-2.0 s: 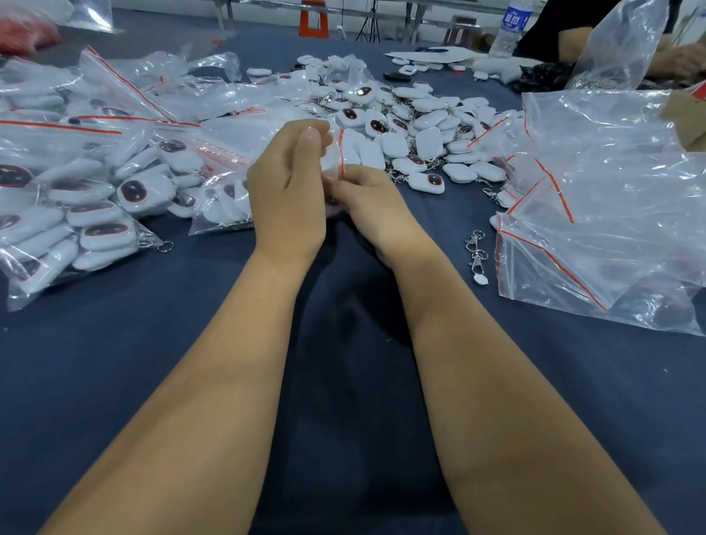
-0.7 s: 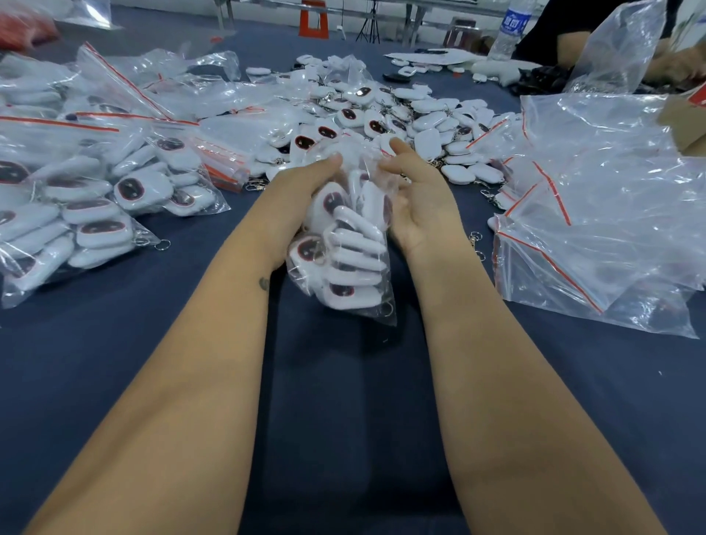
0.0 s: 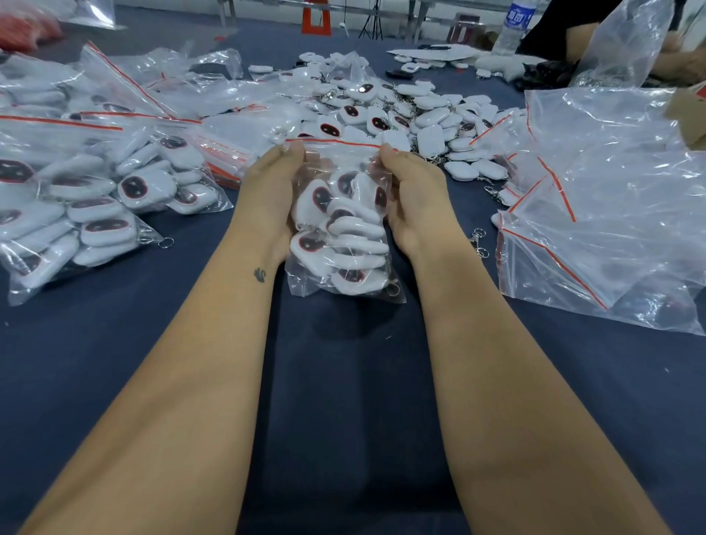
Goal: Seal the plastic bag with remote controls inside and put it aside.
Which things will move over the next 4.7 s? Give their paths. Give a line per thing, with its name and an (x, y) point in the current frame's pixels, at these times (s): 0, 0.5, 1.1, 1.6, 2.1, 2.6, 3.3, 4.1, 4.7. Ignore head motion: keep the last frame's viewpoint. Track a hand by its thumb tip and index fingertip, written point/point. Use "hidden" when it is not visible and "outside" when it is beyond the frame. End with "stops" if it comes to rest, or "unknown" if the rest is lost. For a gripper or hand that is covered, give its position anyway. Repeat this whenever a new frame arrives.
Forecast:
left hand: (301, 150)/(315, 162) (300, 157)/(298, 156) (290, 154)/(296, 166) (300, 152)/(309, 164) (321, 153)/(322, 167) (335, 164)/(321, 148) (338, 164)/(336, 156) (336, 164)/(331, 160) (305, 148)/(329, 178)
right hand: (375, 154)/(375, 166) (375, 153)/(378, 163) (372, 164)/(364, 172) (370, 159)/(368, 163) (355, 163)/(356, 165) (343, 161)/(348, 157) (347, 171)/(377, 141) (338, 166)/(340, 173) (370, 149)/(346, 173)

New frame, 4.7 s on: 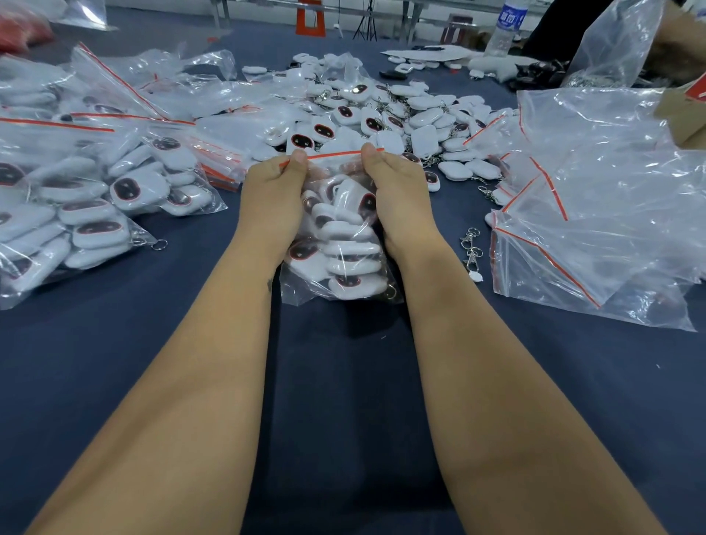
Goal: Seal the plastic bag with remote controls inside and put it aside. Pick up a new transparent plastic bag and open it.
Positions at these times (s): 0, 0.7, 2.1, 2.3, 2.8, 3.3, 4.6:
clear zip bag full of white remotes: (338, 229) (337, 234) (138, 223) stops
clear zip bag with red strip: hidden hidden hidden (189, 85) (189, 85) (252, 136) (282, 144)
left hand: (298, 149)/(323, 179) (334, 171)/(331, 166) (205, 106)/(216, 44) (255, 138)/(262, 93) (281, 198)/(299, 176) (289, 157)/(298, 182) (333, 173)/(332, 168)
right hand: (364, 150)/(340, 174) (342, 164)/(342, 167) (224, 159)/(230, 144) (251, 150)/(250, 162) (314, 193)/(310, 195) (362, 153)/(371, 154) (342, 180)/(336, 188)

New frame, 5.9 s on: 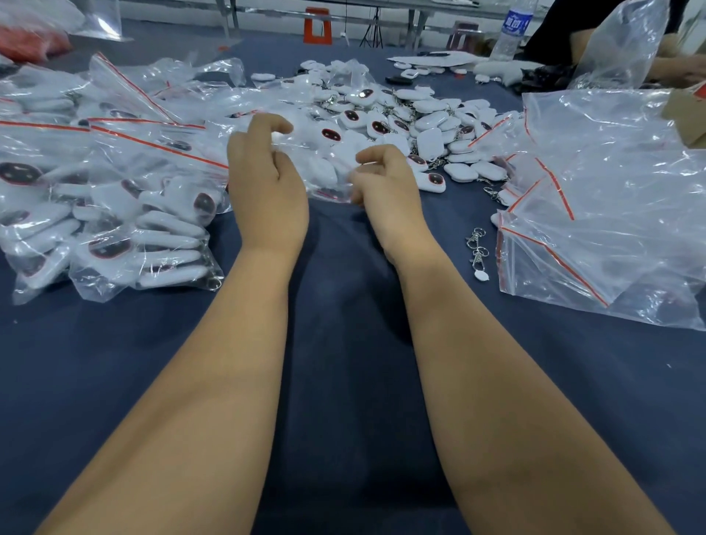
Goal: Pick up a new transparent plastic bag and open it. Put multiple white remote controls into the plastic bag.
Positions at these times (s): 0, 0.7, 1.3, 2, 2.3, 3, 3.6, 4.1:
clear zip bag with red strip: (303, 160) (272, 148) (268, 145) (263, 160) (260, 162) stops
white remote control with keychain: hidden hidden (351, 159) (340, 163) (342, 159) (341, 173) stops
left hand: (266, 164)/(284, 131) (285, 190)/(292, 148) (314, 174)/(304, 167) (324, 200)/(328, 203) (325, 160)/(330, 180) (330, 163)/(316, 142) (335, 171)/(346, 176) (327, 167)/(333, 173)
right hand: (350, 187)/(352, 163) (329, 195)/(332, 201) (359, 169)/(379, 157) (357, 168)/(349, 147) (358, 166)/(357, 148) (338, 185)/(345, 170) (340, 182)/(337, 165) (340, 189)/(338, 167)

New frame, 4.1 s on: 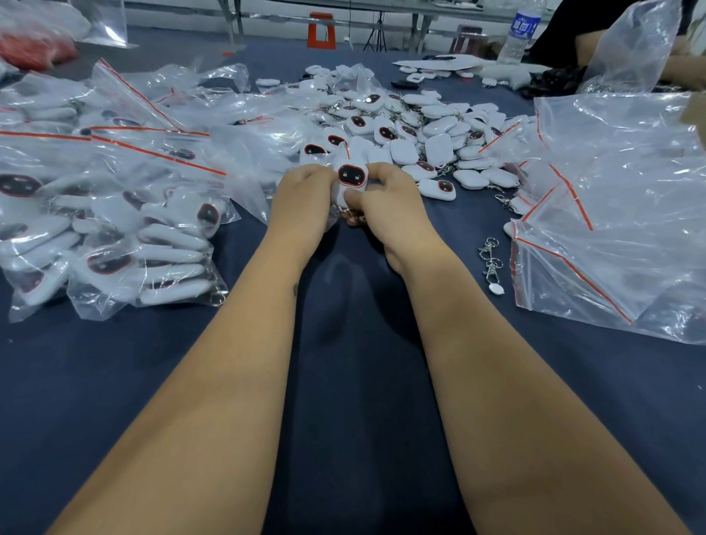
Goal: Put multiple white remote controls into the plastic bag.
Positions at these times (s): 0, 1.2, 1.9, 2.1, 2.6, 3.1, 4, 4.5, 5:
white remote control with keychain: (350, 183) (349, 180) (359, 170) (372, 146) (333, 177) hidden hidden hidden hidden
white remote control with keychain: (437, 190) (437, 190) (437, 190) (437, 190) (437, 190) (414, 173) (373, 180) (354, 179) (352, 177)
left hand: (334, 176)/(340, 182) (344, 171)/(343, 189) (327, 178)/(342, 177) (334, 185)/(344, 160) (333, 178)/(344, 149) (295, 172)/(271, 131) (323, 194)/(341, 172) (350, 177)/(341, 197) (343, 179)/(347, 200)
right hand: (348, 198)/(346, 176) (348, 177)/(337, 173) (367, 167)/(364, 169) (374, 157)/(380, 155) (342, 175)/(336, 184) (414, 169)/(414, 149) (365, 184)/(370, 169) (349, 191)/(347, 171) (352, 194)/(349, 176)

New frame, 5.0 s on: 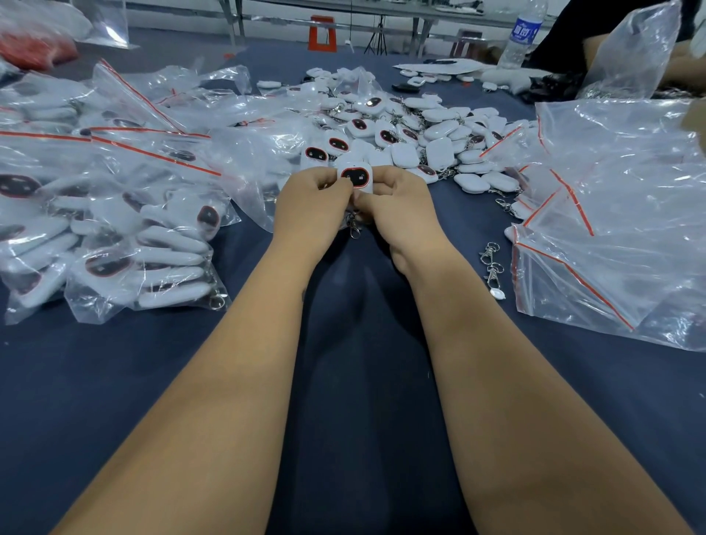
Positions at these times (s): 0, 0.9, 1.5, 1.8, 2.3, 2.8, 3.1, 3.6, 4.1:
clear zip bag with red strip: (260, 173) (262, 173) (262, 175) (263, 174) (264, 176) (264, 177) (269, 174) (232, 122) (259, 143)
left hand: (344, 182)/(348, 203) (351, 183)/(358, 190) (345, 179)/(348, 185) (344, 176)/(356, 185) (356, 192)/(369, 171) (340, 184)/(338, 123) (338, 186)/(351, 138) (235, 169)/(182, 85) (281, 180)/(262, 145)
right hand: (352, 197)/(350, 180) (363, 194)/(350, 176) (361, 196)/(347, 177) (361, 189)/(349, 173) (353, 177)/(361, 166) (358, 176)/(346, 154) (376, 178)/(383, 128) (365, 189)/(362, 169) (397, 119)/(421, 97)

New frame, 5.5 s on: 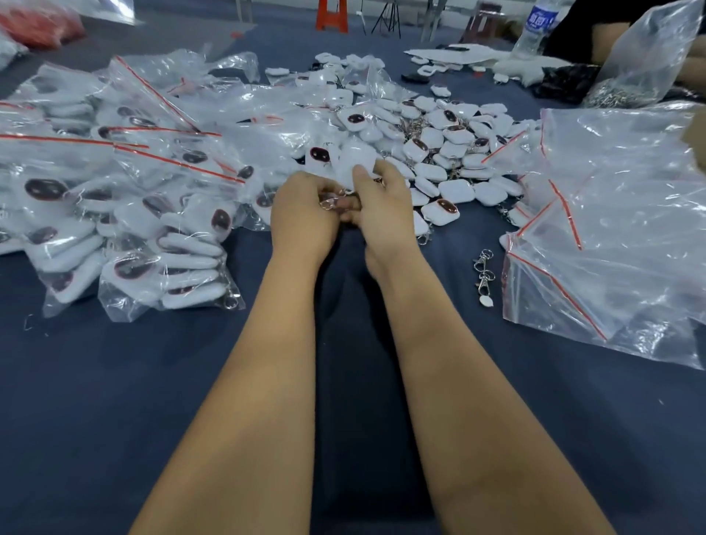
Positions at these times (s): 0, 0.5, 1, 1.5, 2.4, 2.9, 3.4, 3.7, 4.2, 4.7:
clear zip bag with red strip: (270, 171) (274, 175) (276, 178) (276, 178) (279, 178) (278, 177) (276, 173) (277, 171) (288, 172) (288, 172)
white remote control with keychain: (355, 163) (343, 180) (356, 185) (358, 191) (360, 193) (359, 194) (363, 184) (345, 182) hidden hidden
left hand: (328, 210)/(349, 211) (353, 179)/(345, 194) (346, 182)/(353, 201) (348, 188)/(348, 210) (353, 190)/(356, 203) (355, 193)/(356, 200) (331, 192)/(344, 165) (333, 190)/(349, 161) (323, 191)/(329, 163) (331, 212)/(346, 175)
right hand: (359, 176)/(359, 169) (358, 203)/(354, 174) (353, 194)/(361, 186) (357, 201)/(357, 188) (363, 194)/(360, 192) (365, 196)/(357, 187) (367, 179)/(377, 182) (349, 191)/(350, 186) (380, 209)/(373, 183) (367, 216)/(368, 208)

